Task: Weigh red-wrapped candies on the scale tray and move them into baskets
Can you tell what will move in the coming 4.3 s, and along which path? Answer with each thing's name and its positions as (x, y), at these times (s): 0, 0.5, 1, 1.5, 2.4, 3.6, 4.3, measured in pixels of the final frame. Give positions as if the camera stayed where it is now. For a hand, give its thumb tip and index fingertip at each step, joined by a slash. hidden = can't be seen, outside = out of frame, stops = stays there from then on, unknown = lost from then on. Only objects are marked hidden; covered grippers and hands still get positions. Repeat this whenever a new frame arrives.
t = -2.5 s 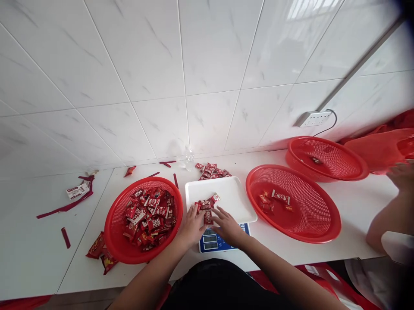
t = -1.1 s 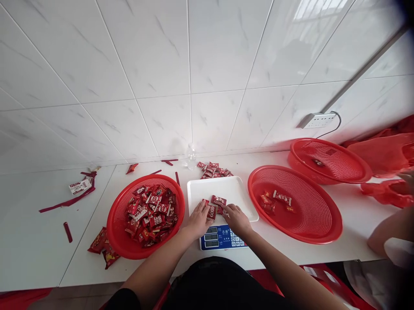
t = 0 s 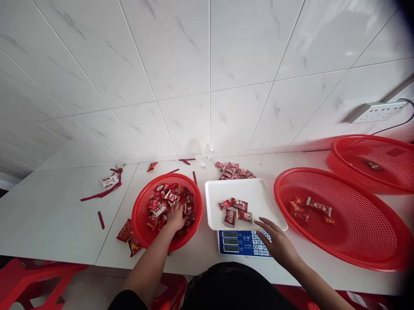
dark red candy packet: hidden hidden hidden (237, 227) (245, 197) stops
red candy packet with white ends: hidden hidden (182, 202) (227, 239) (238, 226) (243, 218) (243, 218)
left hand: (187, 215)/(185, 205) (188, 216)/(191, 206) (186, 198)/(188, 202) (237, 233)/(235, 236) (237, 228)/(232, 221) (190, 224)/(188, 216) (178, 198)/(171, 190)
right hand: (257, 230)/(253, 222) (249, 229)/(243, 222) (251, 230)/(244, 225) (239, 230)/(242, 235) (239, 230)/(235, 232) (243, 250)/(235, 239) (242, 248)/(233, 239)

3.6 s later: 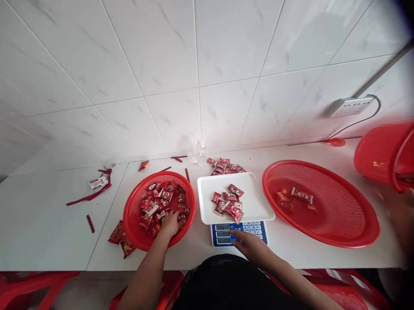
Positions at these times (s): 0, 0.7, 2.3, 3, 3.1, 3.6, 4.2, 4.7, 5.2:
large plain red packet: hidden hidden hidden (162, 196) (157, 196) (171, 198) (206, 211) (213, 218) (211, 216)
red candy packet with white label: hidden hidden hidden hidden hidden (183, 202) (232, 227) (231, 231) (227, 231)
left hand: (183, 221)/(180, 213) (170, 197)/(163, 189) unknown
right hand: (233, 241)/(226, 232) (232, 240)/(224, 232) (231, 243)/(222, 235) (233, 244)/(224, 235) (233, 244)/(224, 236) (226, 241)/(219, 232) (237, 221)/(231, 223) (234, 222)/(229, 221) (231, 221)/(230, 223)

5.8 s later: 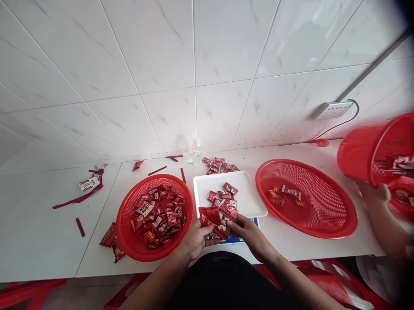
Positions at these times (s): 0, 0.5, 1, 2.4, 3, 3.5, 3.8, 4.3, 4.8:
large plain red packet: (210, 216) (214, 220) (190, 204) (194, 205) (191, 205) (193, 204) (192, 206) (192, 205) (194, 210)
dark red candy packet: (230, 189) (230, 189) (230, 189) (230, 189) (227, 184) (223, 184) stops
red candy packet with white ends: (228, 209) (228, 209) hidden hidden hidden hidden hidden (234, 202) (233, 204)
red candy packet with white label: (221, 231) (219, 241) (198, 223) (201, 224) (198, 225) (199, 224) (197, 225) (199, 225) (201, 230)
left hand: (217, 224)/(216, 219) (220, 226)/(221, 225) (196, 211)/(196, 210) (199, 210)/(199, 210) (197, 211)/(197, 211) (198, 210)/(198, 211) (196, 212)/(196, 211) (198, 211)/(198, 212) (201, 215)/(200, 215)
right hand: (226, 220)/(226, 223) (220, 228)/(228, 232) (229, 218)/(224, 212) (224, 202)/(225, 189) (224, 194)/(225, 184) (215, 220)/(211, 208) (227, 214)/(224, 208) (236, 206)/(230, 201) (236, 214)/(230, 204)

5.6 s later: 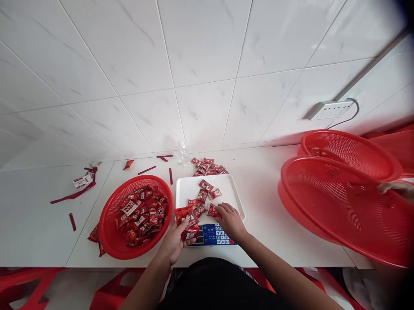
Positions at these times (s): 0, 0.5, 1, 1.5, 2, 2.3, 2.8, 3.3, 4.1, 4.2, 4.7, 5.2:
large plain red packet: (184, 213) (173, 204) (173, 204) (172, 206) (169, 205) (168, 205) (167, 207) (166, 206) (167, 209) (169, 209) (185, 213) (186, 208)
red and white candy: (215, 194) (215, 194) (215, 194) (212, 198) (257, 186) (279, 190) stops
small red candy: (193, 202) (193, 202) (193, 202) (193, 202) (193, 202) (193, 202) (193, 202) (193, 202) (241, 193) hidden hidden hidden
dark red candy packet: (206, 186) (206, 186) (206, 186) (206, 186) (206, 186) (204, 185) (229, 194) (255, 201) stops
red candy packet with white ends: (213, 210) (239, 198) (273, 205) stops
red candy packet with white label: (191, 232) (180, 224) (180, 224) (181, 225) (180, 226) (179, 226) (180, 226) (179, 225) (180, 227) (182, 227) (193, 234) (194, 225)
left hand: (189, 218)/(190, 217) (180, 212)/(182, 212) (180, 211)/(183, 211) (180, 212)/(182, 213) (180, 212)/(181, 212) (179, 212)/(181, 213) (179, 213)/(180, 214) (178, 212)/(180, 214) (179, 214)/(182, 215) (181, 213)/(183, 214) (196, 218)/(197, 216) (199, 211)/(199, 208)
right hand: (218, 216)/(213, 209) (241, 201)/(244, 195) (252, 202)/(256, 197) (213, 203)/(209, 196) (234, 189)/(237, 180) (197, 198)/(197, 187) (224, 195)/(226, 189) (216, 199)/(219, 187) (237, 191)/(236, 186) (253, 190)/(253, 183) (196, 220)/(195, 214) (203, 213)/(207, 212)

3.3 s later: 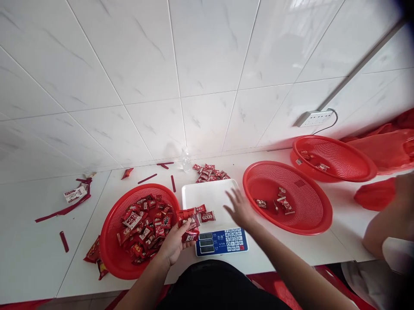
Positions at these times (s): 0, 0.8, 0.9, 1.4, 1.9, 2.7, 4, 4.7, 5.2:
large plain red packet: (186, 214) (189, 218) (191, 217) (209, 220) (207, 215) (209, 202) stops
small red candy: (201, 208) (250, 197) hidden hidden hidden hidden hidden hidden hidden
dark red candy packet: hidden hidden hidden hidden (215, 221) (226, 205) stops
red candy packet with white label: (191, 235) (193, 237) (195, 236) (207, 243) (207, 233) (198, 224) (210, 214) stops
red and white candy packet: hidden hidden hidden hidden hidden hidden hidden (159, 214) (202, 214)
left hand: (191, 221)/(192, 223) (193, 222)/(194, 223) (195, 222)/(196, 223) (211, 225)/(210, 223) (212, 218)/(210, 215) (200, 223)/(193, 213) (167, 233)/(163, 217) (167, 212)/(163, 211) (210, 211)/(205, 209)
right hand: (225, 205)/(226, 192) (246, 195)/(243, 190) (261, 193)/(259, 186) (211, 228)/(208, 221) (217, 220)/(218, 219) (228, 210)/(227, 204) (222, 224)/(219, 216) (219, 228)/(216, 222) (218, 224)/(218, 228)

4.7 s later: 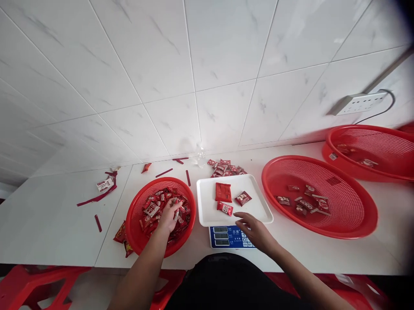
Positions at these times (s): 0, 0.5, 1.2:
red candy packet with white label: hidden (231, 215) (243, 210)
red and white candy packet: (176, 204) (217, 206) (218, 218)
left hand: (183, 203)/(179, 202) (226, 203)/(220, 201) (220, 214)/(219, 205)

